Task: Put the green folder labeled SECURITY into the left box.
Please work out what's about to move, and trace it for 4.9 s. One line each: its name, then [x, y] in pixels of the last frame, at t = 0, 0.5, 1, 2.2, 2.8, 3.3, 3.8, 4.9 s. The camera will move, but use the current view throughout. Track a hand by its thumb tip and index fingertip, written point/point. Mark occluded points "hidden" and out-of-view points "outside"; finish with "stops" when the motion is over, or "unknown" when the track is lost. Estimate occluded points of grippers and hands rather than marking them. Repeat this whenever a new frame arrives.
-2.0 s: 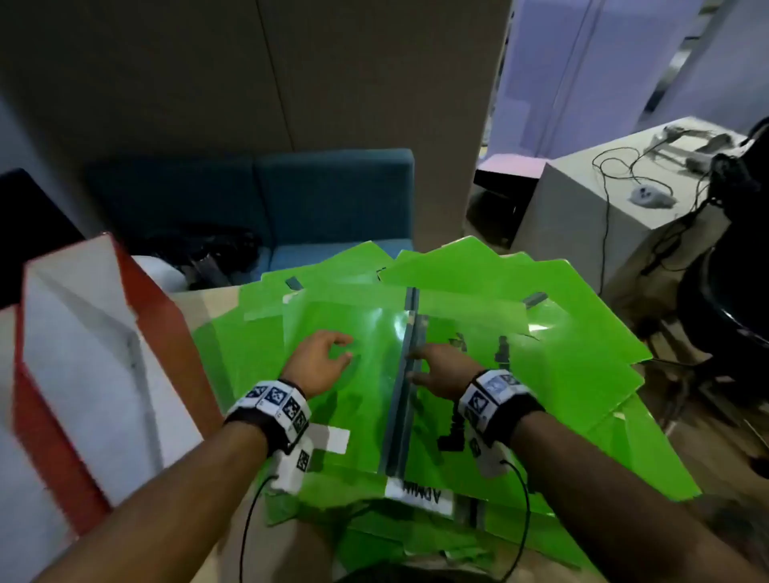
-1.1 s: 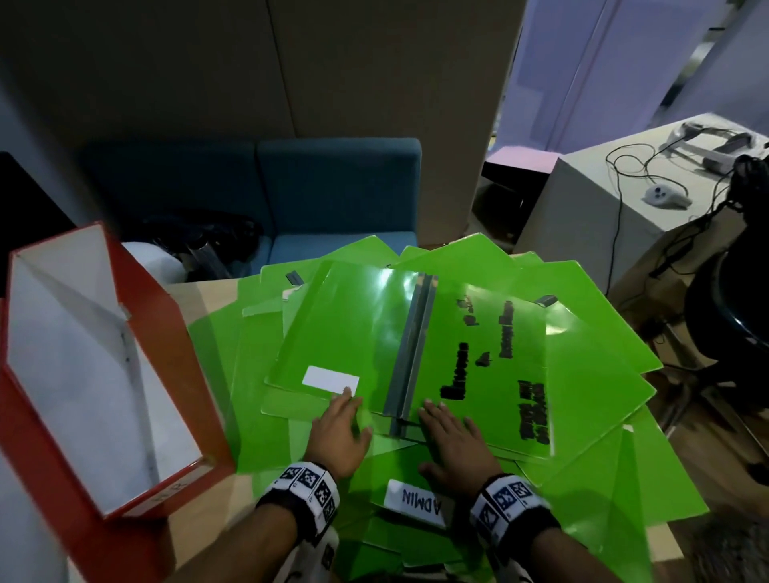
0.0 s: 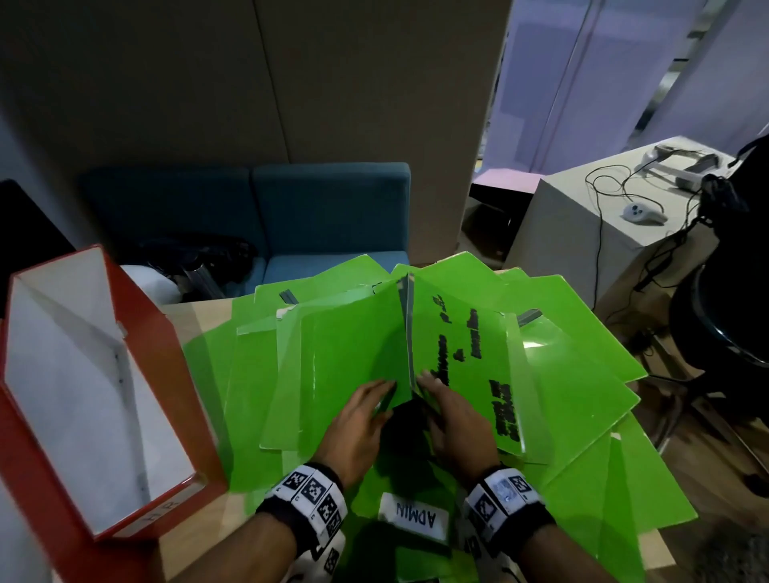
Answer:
green SECURITY folder with black scribbles: [406, 351] [395, 316] [400, 344] [396, 343] [408, 265] [415, 312] [353, 330] hidden
left hand: [391, 412]/[394, 376] [406, 377]/[402, 323] [400, 456]/[404, 356] [358, 320]/[362, 323] [311, 331]/[227, 284] [269, 279]/[316, 285] [290, 320]/[263, 348] unknown
right hand: [426, 418]/[418, 376] [409, 369]/[410, 327] [476, 293]/[508, 242] [441, 318]/[430, 300] [495, 309]/[503, 288] [507, 287]/[509, 269] [423, 285]/[462, 253] outside

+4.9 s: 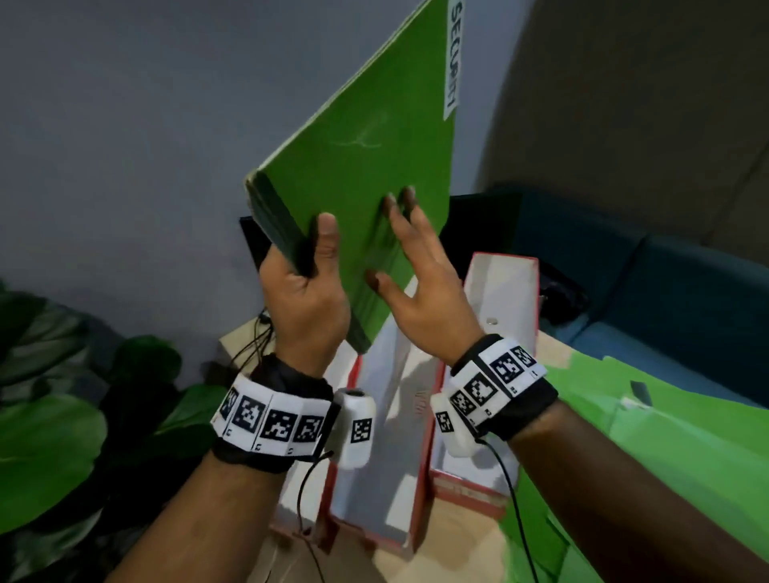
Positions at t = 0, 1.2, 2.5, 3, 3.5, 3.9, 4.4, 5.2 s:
green SECURITY folder with black scribbles: [367, 168] [310, 324] [377, 370] stops
left hand: [323, 215]/[342, 228] [280, 367]/[256, 350] [655, 477]/[677, 469] [611, 534]/[585, 484] [663, 452]/[632, 446] [768, 456]/[759, 422] outside [666, 449]/[640, 414]
right hand: [371, 272]/[390, 198] [295, 390]/[292, 342] [702, 478]/[695, 456] outside outside outside outside outside

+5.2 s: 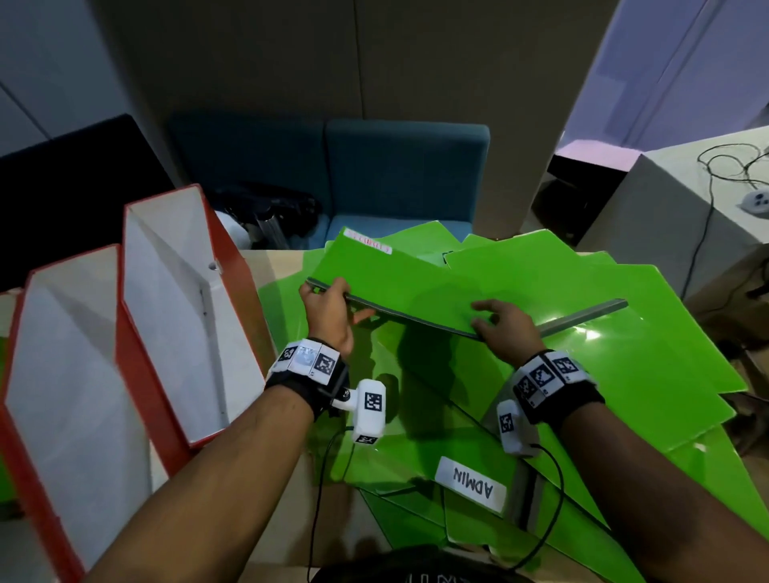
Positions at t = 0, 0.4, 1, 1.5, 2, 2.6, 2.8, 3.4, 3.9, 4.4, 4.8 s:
green folder with red SECURITY label: [402, 288] [244, 175] outside outside outside outside outside [9, 482] stops
green folder with dark SECURITY label: [559, 325] [559, 325] [559, 325] [559, 325] [559, 325] [559, 325] [559, 325] [559, 325] [559, 325] [559, 325] [634, 336]
left hand: [348, 290]/[327, 276] [214, 230]/[172, 176] outside outside outside outside outside [162, 319]/[175, 300] [402, 323]/[413, 313] [449, 359]/[464, 354] [461, 377]/[450, 361]
right hand: [473, 319]/[473, 306] [329, 284]/[334, 239] outside outside outside outside outside [225, 302]/[217, 291] [433, 320]/[427, 307] [512, 396]/[536, 365] [524, 423]/[505, 393]

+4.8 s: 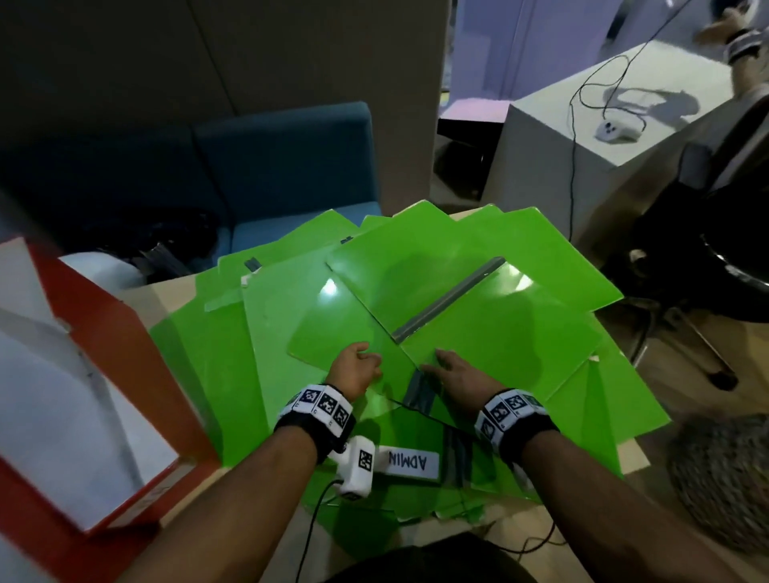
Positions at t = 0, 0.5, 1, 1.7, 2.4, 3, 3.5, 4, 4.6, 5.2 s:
green folder with dark SECURITY label: [448, 301] [428, 321] [417, 322] [427, 328] [322, 275] [100, 266] outside outside outside outside
left hand: [378, 361]/[367, 348] [370, 331]/[328, 335] [371, 338]/[359, 328] [374, 354]/[352, 324] [269, 278]/[262, 264] outside unknown
right hand: [444, 386]/[423, 363] [456, 388]/[439, 389] [457, 382]/[458, 346] [481, 315]/[491, 293] [381, 263]/[401, 237] [96, 320]/[98, 251] outside outside outside outside

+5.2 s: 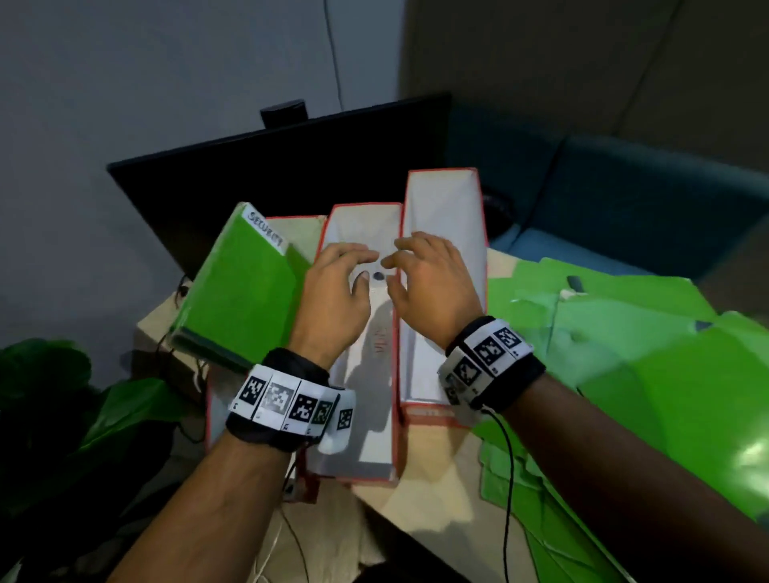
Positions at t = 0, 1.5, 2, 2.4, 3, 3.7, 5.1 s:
green folder labeled TASKLIST and SECURITY: [709, 415] outside outside outside outside outside [494, 150]
left hand: [362, 272]/[376, 252] [658, 379]/[615, 344] [751, 453]/[751, 442] outside [720, 390]/[748, 357] [744, 340]/[714, 314] [412, 202]/[351, 162]
right hand: [393, 277]/[387, 263] outside outside outside outside outside [518, 238]/[530, 189]

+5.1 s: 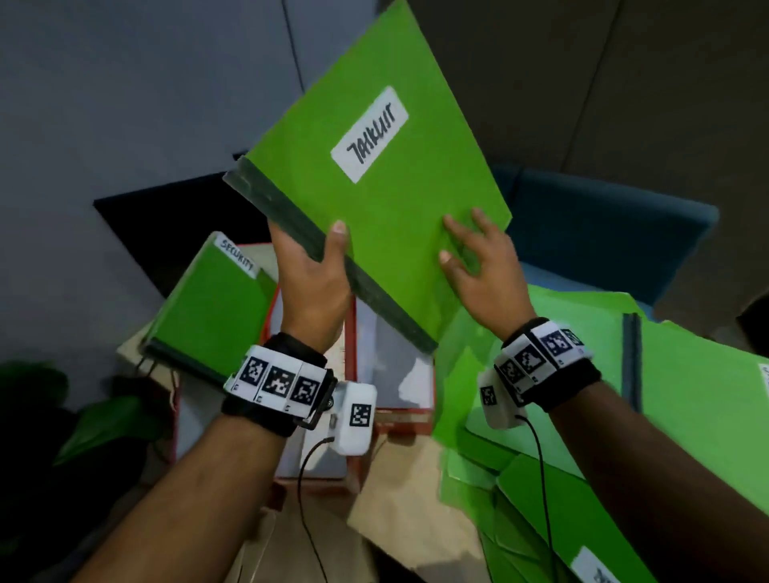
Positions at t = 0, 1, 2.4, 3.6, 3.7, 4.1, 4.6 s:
green folder labeled TASKLIST and SECURITY: [379, 180] [394, 176] [293, 161] [226, 297] [233, 306] stops
left hand: [340, 223]/[291, 193] [308, 259]/[307, 243] [241, 242]/[224, 198] [198, 328]/[188, 297] [229, 308]/[228, 280] [398, 284]/[416, 269] [586, 345]/[603, 331]
right hand: [441, 253]/[449, 213] [445, 235]/[504, 189] [271, 249]/[289, 180] [253, 358]/[236, 331] [267, 332]/[257, 305] [423, 289]/[424, 267] [613, 359]/[618, 336]

